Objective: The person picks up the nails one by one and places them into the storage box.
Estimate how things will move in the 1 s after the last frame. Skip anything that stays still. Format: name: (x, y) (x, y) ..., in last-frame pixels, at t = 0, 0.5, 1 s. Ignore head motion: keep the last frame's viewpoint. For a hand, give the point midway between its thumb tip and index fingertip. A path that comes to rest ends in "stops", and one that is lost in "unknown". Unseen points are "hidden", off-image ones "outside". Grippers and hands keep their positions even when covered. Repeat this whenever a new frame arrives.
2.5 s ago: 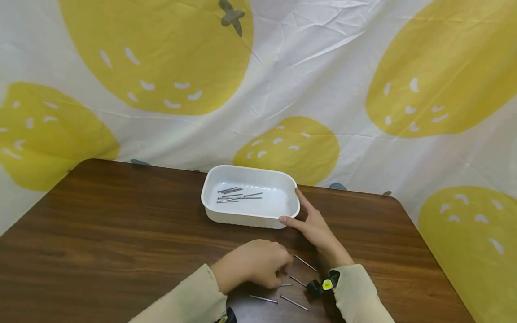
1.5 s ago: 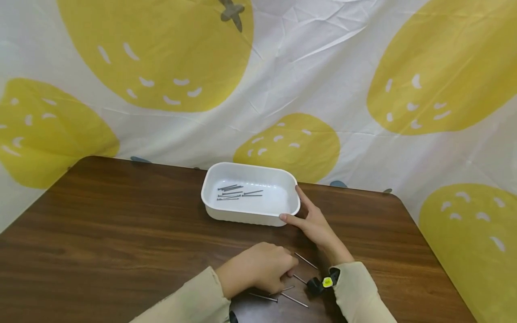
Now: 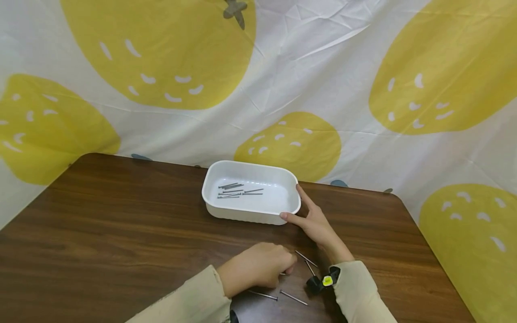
left hand: (280, 269) (278, 262) (278, 257)

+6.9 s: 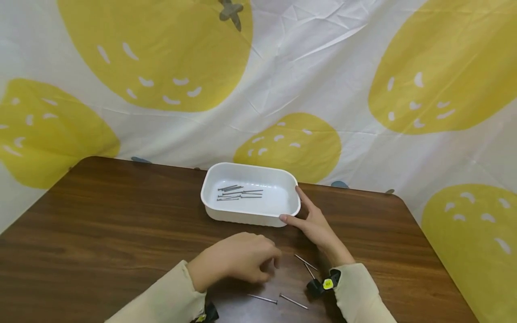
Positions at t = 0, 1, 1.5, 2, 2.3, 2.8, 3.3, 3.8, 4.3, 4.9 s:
long metal nail: (263, 299) (266, 297) (268, 294) (267, 292) (267, 293) (268, 294) (266, 288) (268, 281) (266, 269) (267, 245)
left hand: (274, 265) (274, 287) (271, 288) (269, 288) (268, 288) (267, 288) (266, 282) (269, 277) (268, 263) (269, 243)

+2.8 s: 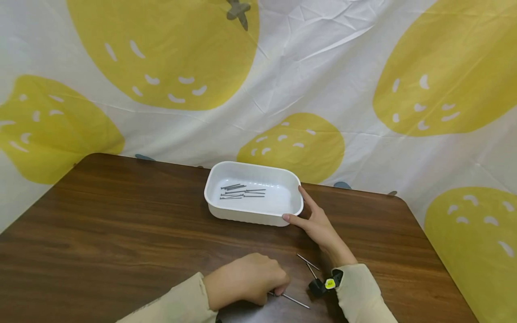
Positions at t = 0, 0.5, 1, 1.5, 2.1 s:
long metal nail: (270, 293) (268, 287) (270, 280) (268, 268) (270, 244)
left hand: (269, 287) (268, 281) (271, 276) (271, 262) (272, 242)

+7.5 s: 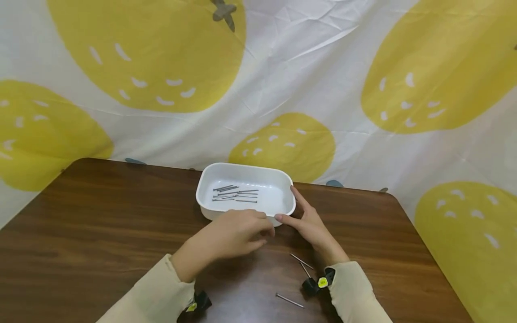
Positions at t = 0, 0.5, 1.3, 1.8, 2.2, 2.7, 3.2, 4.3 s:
long metal nail: (290, 301) (290, 301) (292, 301) (286, 298) (278, 295) (278, 300) (278, 297) (270, 225)
left hand: (270, 235) (285, 274) (295, 292) (288, 289) (280, 288) (277, 293) (276, 288) (273, 225)

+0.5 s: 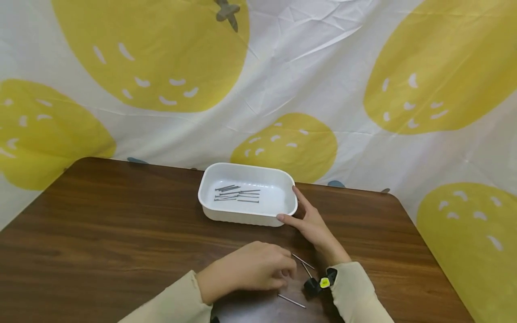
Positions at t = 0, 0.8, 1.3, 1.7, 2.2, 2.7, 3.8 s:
long metal nail: (292, 301) (294, 302) (288, 298) (280, 295) (279, 300) (280, 297) (273, 225)
left hand: (287, 274) (296, 293) (290, 289) (281, 288) (279, 293) (278, 288) (275, 225)

